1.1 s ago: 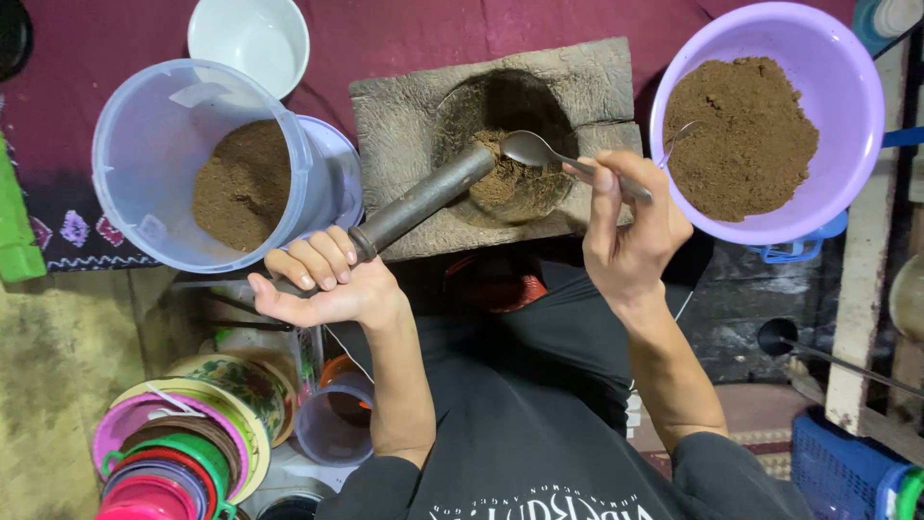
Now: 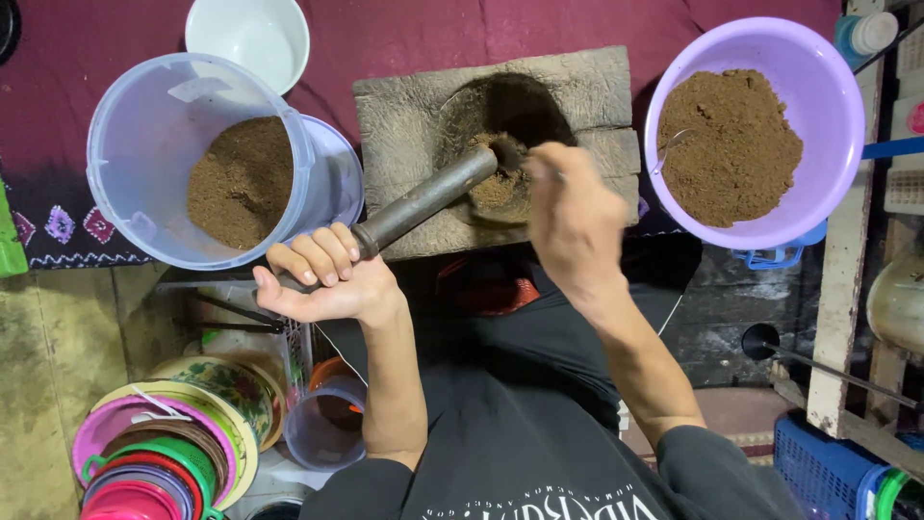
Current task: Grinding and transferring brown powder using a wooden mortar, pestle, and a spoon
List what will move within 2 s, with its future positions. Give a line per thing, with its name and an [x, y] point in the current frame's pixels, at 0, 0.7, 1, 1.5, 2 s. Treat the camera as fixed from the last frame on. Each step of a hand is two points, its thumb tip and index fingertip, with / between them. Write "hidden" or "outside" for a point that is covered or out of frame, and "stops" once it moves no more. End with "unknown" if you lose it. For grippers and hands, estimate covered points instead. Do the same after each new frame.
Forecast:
metal spoon: [543, 168] [555, 166] [565, 164] [566, 160] [552, 165]
right hand: [553, 164]/[546, 152] [577, 155]/[571, 145] [588, 149]/[581, 141] [582, 148]/[575, 140] [573, 156]/[573, 147]

